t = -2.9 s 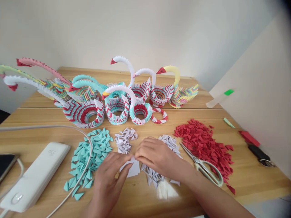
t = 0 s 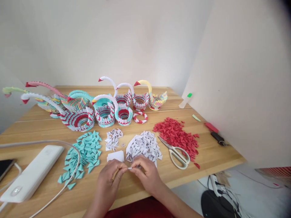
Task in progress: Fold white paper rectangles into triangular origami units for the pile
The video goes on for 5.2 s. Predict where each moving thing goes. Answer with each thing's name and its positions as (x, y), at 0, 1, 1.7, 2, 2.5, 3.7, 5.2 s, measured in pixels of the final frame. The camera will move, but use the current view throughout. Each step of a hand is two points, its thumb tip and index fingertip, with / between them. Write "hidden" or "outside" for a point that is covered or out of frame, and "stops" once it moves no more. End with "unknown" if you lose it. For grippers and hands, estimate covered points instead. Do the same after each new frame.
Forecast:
folded white triangular origami unit: (130, 168) (131, 164) (123, 145) hidden hidden (115, 139) hidden
left hand: (126, 168)/(126, 173) (122, 162)/(124, 165) (104, 135)/(106, 135) (101, 135)/(103, 136) (102, 135)/(105, 135) (109, 140)/(114, 139) (96, 142)/(106, 133)
right hand: (131, 167)/(131, 170) (137, 164)/(135, 166) (127, 146)/(124, 145) (121, 144)/(120, 144) (116, 147)/(118, 149) (118, 139)/(118, 143) outside

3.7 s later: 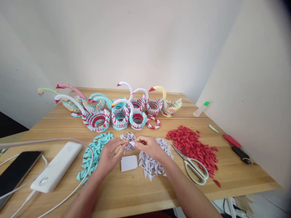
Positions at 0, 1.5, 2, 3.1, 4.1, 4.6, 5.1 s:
white paper rectangle: (129, 163) (129, 163) (127, 163) (130, 146) (136, 147) (133, 147) (132, 148)
left hand: (127, 144)/(130, 143) (111, 144)/(120, 136) (113, 142)/(121, 135) (127, 143)/(127, 144) (132, 147)/(133, 149) (134, 149)/(135, 149) (133, 148)/(134, 152)
right hand: (134, 144)/(134, 148) outside (130, 169)/(128, 168) (140, 146)/(135, 145) (140, 148)/(137, 139) (140, 146)/(138, 149) (139, 147)/(138, 150)

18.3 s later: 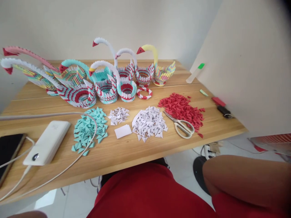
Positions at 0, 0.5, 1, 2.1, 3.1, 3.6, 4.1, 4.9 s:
white paper rectangle: hidden hidden (145, 128) (135, 114) (126, 110) (124, 112) (127, 113) (123, 110)

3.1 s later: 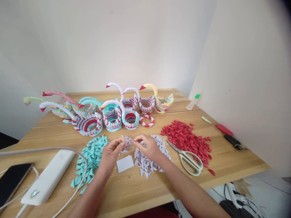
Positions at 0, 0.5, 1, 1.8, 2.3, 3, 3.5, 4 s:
left hand: (126, 142)/(126, 140) (126, 142)/(127, 151) (132, 147)/(132, 148) (128, 144)/(128, 151) (128, 144)/(127, 153) (131, 147)/(129, 154) (130, 147)/(129, 154) (128, 144)/(128, 151)
right hand: (135, 142)/(134, 141) (135, 146)/(130, 146) (133, 145)/(129, 136) (137, 145)/(131, 142) unknown

